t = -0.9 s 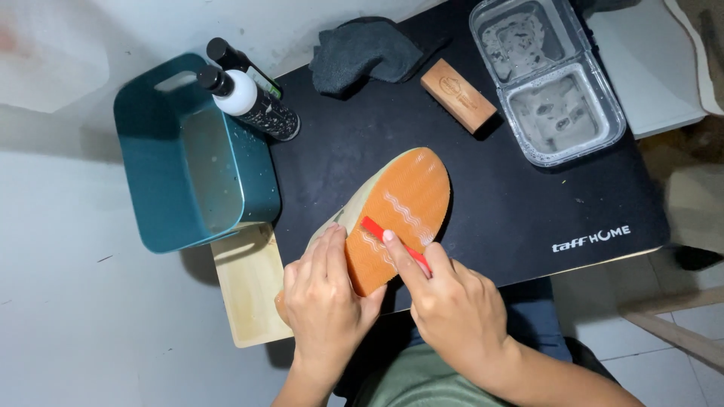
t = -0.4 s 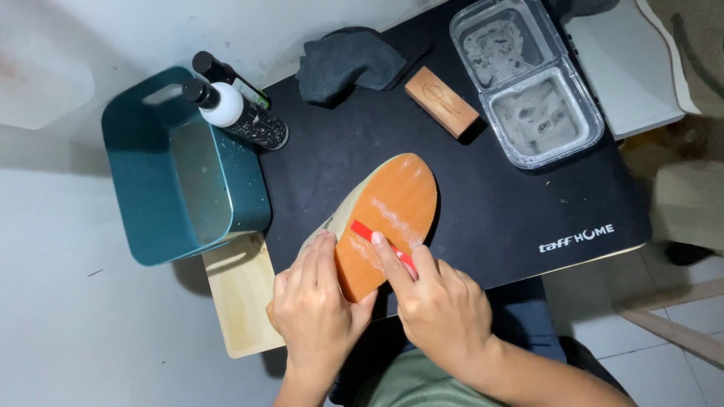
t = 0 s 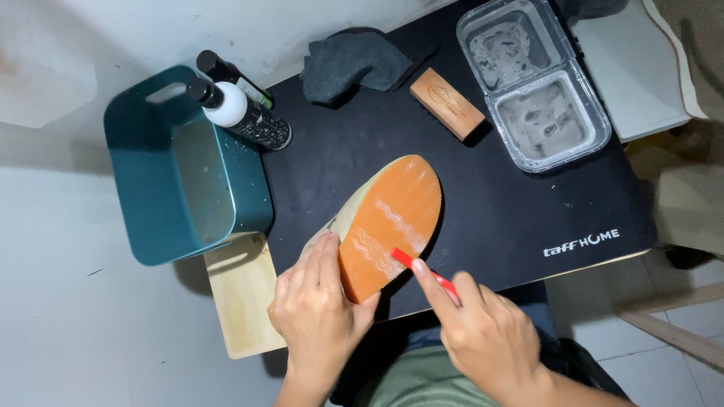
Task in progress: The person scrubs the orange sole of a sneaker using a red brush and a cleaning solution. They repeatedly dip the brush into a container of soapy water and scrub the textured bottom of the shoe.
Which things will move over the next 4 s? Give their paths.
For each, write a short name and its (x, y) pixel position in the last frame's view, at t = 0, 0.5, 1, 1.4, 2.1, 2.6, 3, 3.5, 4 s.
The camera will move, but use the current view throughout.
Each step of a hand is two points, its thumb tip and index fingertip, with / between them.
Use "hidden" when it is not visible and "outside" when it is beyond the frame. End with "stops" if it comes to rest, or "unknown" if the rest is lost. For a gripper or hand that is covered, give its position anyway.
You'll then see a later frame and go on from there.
red brush: (431, 278) (441, 279) (447, 274) (420, 244) (452, 259) (455, 248) (419, 202) (406, 183) (422, 183)
right hand: (451, 290)/(415, 256) (464, 298)/(426, 259) (471, 295)/(435, 256) (444, 267)/(413, 233) (483, 283)/(443, 242) (482, 280)/(442, 232) (447, 235)/(412, 192) (430, 208)/(400, 175) (457, 207)/(410, 177)

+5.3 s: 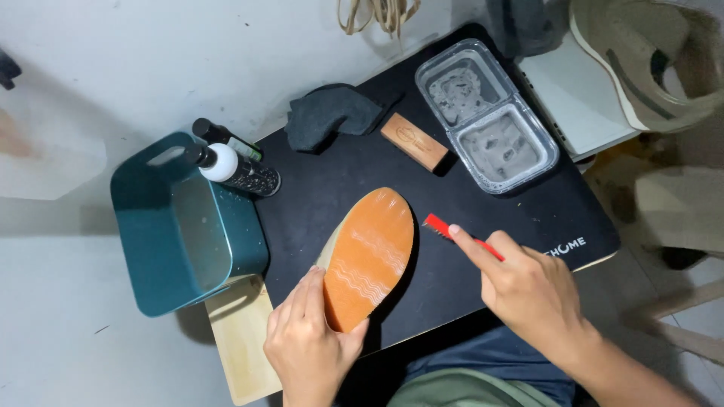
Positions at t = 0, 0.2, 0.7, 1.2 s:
red brush: (467, 240) (537, 184) (540, 165) (543, 173)
right hand: (501, 267)/(459, 229) (552, 211)/(525, 178) (557, 192)/(532, 165) (561, 189)/(541, 166)

